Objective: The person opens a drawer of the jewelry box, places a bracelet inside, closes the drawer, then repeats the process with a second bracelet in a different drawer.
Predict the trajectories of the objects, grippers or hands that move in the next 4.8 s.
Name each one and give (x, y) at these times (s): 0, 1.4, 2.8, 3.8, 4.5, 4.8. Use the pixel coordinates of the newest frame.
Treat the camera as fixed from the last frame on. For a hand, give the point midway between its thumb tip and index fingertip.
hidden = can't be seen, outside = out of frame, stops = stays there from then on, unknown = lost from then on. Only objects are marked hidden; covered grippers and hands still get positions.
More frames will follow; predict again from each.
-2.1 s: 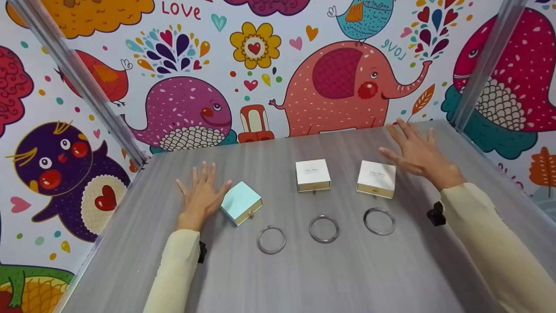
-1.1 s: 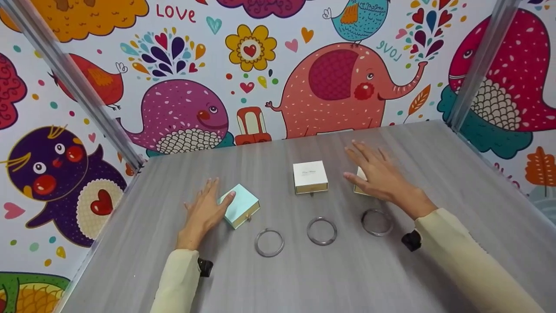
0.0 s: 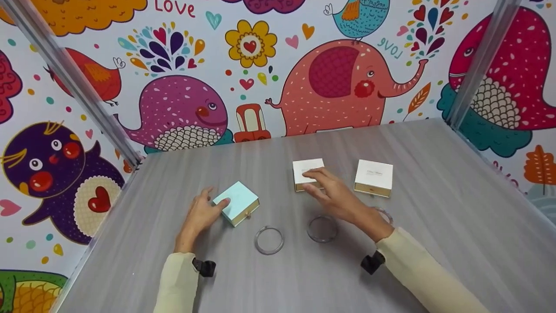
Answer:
left hand: (219, 197) (223, 206) stops
right hand: (301, 186) (262, 207) (250, 218) stops

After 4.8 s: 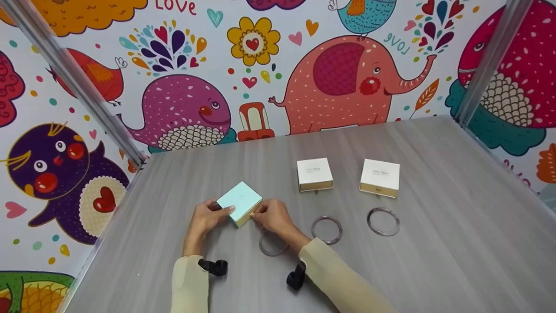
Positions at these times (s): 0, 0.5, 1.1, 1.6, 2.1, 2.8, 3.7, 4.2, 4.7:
right hand: (253, 221) (254, 223) (258, 225) (262, 228) (265, 229) (267, 231) (271, 235) stops

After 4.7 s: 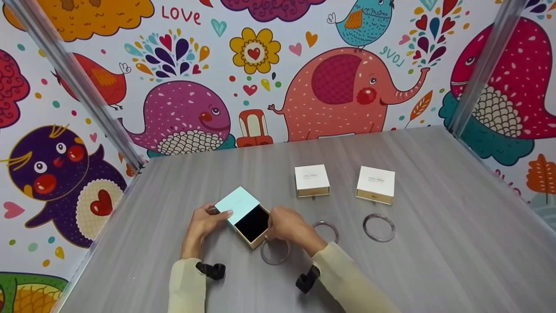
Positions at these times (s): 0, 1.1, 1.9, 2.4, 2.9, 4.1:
translucent purple-gray bangle: (275, 250) (275, 250) (276, 250) (277, 250) (281, 246) (265, 222)
right hand: (270, 241) (275, 241) (276, 242) (280, 241) (285, 236) (273, 217)

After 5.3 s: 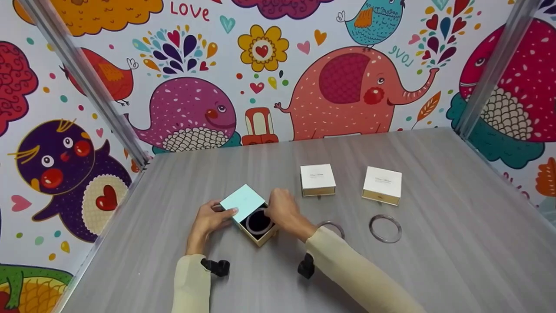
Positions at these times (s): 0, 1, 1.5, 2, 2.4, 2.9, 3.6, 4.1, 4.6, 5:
right hand: (270, 215) (266, 217) (267, 218) (269, 222) (274, 232) (272, 241) (274, 243) (274, 243) (273, 242) (270, 240)

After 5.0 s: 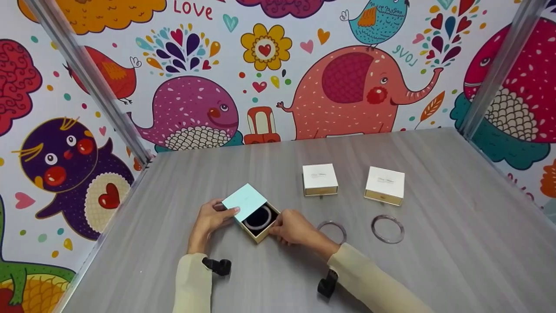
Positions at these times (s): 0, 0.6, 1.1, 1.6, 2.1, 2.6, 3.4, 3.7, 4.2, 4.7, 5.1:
right hand: (272, 239) (269, 237) (267, 235) (265, 233) (263, 231) (261, 230) (259, 227) stops

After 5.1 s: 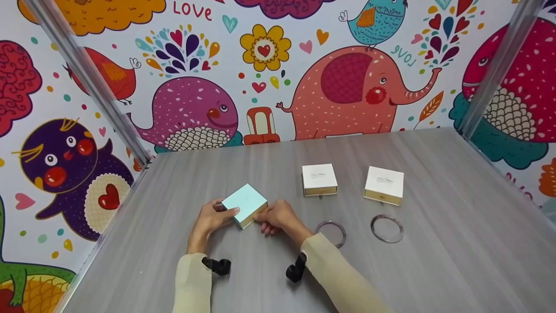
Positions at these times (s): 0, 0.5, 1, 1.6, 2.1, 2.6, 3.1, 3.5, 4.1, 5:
left hand: (231, 210) (232, 210) (232, 210) (230, 209) (229, 208) (238, 197) (253, 192) (268, 185) (283, 183) (302, 176)
right hand: (256, 225) (256, 226) (256, 224) (256, 226) (267, 226) (285, 215) (304, 206) (315, 201) (321, 201) (320, 199)

